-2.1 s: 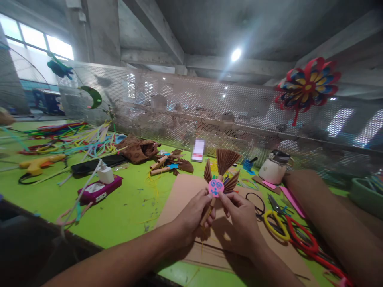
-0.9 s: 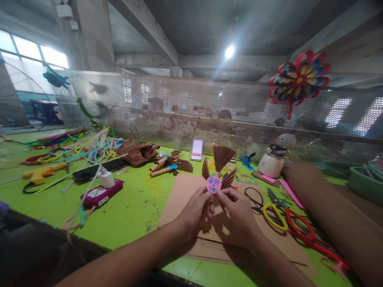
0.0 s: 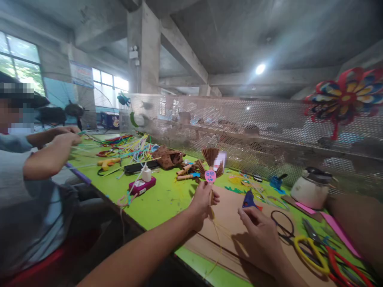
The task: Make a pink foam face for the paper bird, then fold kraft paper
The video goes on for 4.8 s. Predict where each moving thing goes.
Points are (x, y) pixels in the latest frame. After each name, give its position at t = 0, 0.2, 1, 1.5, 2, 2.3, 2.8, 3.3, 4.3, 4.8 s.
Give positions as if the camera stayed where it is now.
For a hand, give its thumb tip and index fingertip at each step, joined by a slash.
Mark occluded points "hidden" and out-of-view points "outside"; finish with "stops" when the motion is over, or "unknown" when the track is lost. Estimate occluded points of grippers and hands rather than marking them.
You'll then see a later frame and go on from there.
brown paper bird with pink foam face: (210, 175) (212, 173) (230, 170) (233, 176) (232, 175) (222, 169) (217, 170) (192, 148) (191, 161) (194, 162)
left hand: (213, 182)/(213, 185) (216, 182)/(216, 185) (236, 180)/(235, 182) (240, 188)/(240, 191) (235, 185)/(236, 187) (227, 179)/(227, 180) (220, 178)/(220, 179) (193, 156)/(193, 158) (190, 156)/(188, 154) (201, 155)/(201, 161)
right hand: (239, 212)/(240, 219) (238, 213)/(236, 210) (233, 211)/(226, 222) (234, 208)/(232, 223) (230, 214)/(227, 230) (227, 218)/(222, 232) (220, 231)/(222, 253) (247, 285)/(226, 274) unknown

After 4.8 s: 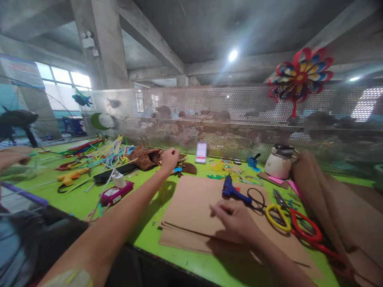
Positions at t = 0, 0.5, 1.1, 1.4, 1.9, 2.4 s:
left hand: (177, 151)/(178, 157) (208, 194)/(205, 200) (208, 203)/(207, 204) (210, 204)/(208, 205) (208, 204)/(208, 204) (204, 205)/(205, 205)
right hand: (211, 207)/(213, 221) (256, 174)/(247, 184) (226, 225)/(226, 223) (227, 225)/(225, 220) (235, 222)/(236, 227) (236, 221)/(241, 228)

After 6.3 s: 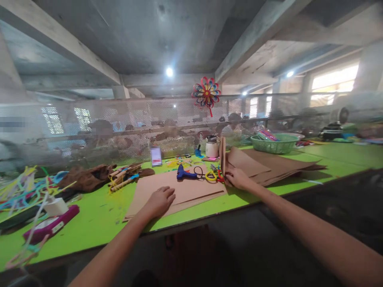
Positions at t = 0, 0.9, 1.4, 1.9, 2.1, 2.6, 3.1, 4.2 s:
right hand: (225, 174)/(226, 175) (228, 178)/(227, 179) (228, 179)/(227, 179) (230, 178)/(229, 180) (231, 178)/(229, 179) (236, 165)/(238, 168) unknown

